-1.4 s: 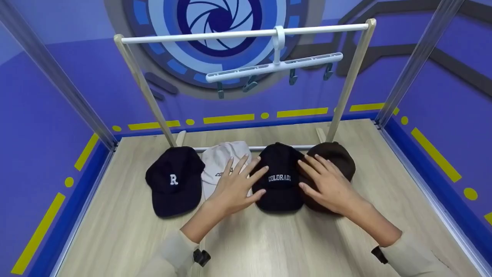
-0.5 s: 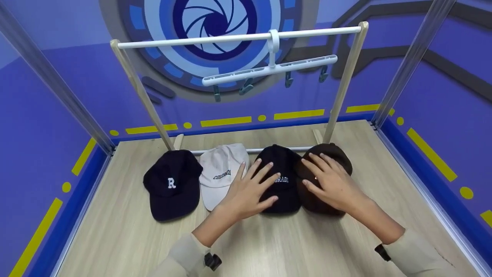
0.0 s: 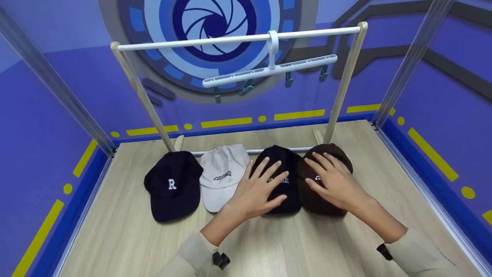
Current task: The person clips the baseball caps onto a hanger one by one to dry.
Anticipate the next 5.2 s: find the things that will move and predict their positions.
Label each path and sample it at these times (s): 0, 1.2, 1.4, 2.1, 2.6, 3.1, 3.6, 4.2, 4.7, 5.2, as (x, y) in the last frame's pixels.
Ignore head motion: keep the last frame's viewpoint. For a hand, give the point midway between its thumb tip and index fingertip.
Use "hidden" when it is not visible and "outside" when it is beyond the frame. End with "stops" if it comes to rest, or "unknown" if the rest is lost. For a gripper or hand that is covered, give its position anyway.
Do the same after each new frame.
left hand: (289, 186) (302, 186) (303, 187) unknown

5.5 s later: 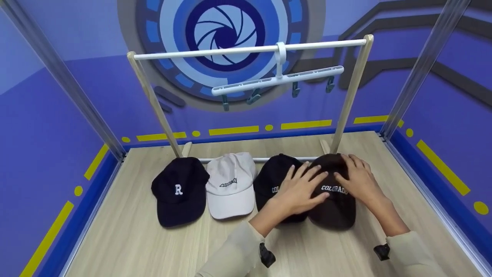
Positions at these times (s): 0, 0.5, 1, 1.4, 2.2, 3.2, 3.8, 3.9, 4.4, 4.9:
right hand: (341, 166) (342, 162) (342, 159) (344, 160) (346, 163) (347, 166) (346, 165) (346, 165) (347, 166) (347, 158)

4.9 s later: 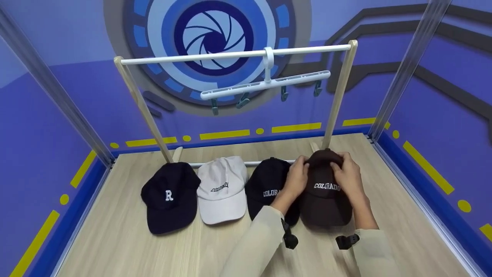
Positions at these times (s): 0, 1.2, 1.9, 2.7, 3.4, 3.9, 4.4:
brown Colorado cap: (326, 189) (326, 170) (317, 164) (310, 153) (314, 144) (316, 141) (319, 136)
left hand: (311, 164) (314, 145) (307, 137) (307, 124) (312, 116) (312, 113) (315, 107)
right hand: (336, 160) (340, 143) (333, 137) (329, 129) (335, 120) (335, 114) (338, 110)

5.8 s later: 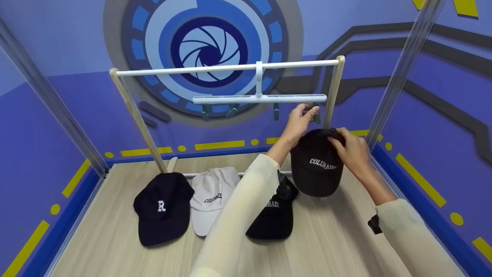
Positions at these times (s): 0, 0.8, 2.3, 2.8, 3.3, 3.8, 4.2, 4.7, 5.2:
brown Colorado cap: (317, 163) (314, 165) (314, 166) (309, 168) (307, 164) stops
light blue clip hanger: (259, 99) (261, 96) (268, 94) (270, 89) stops
left hand: (319, 110) (318, 122) (316, 129) (291, 151) (282, 173) (276, 185) (266, 192) (252, 190) (254, 189)
right hand: (333, 138) (330, 142) (329, 143) (329, 149) (321, 156) (301, 170) (290, 178) (283, 181) (280, 184)

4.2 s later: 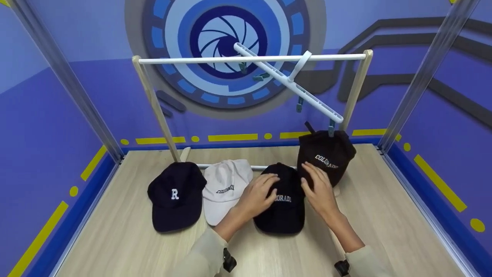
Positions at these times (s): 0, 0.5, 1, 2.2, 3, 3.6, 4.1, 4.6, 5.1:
left hand: (280, 186) (266, 184) (267, 183) (267, 178) (271, 174) stops
right hand: (305, 173) (297, 176) (293, 179) (279, 168) (282, 169) (281, 168) (282, 169) stops

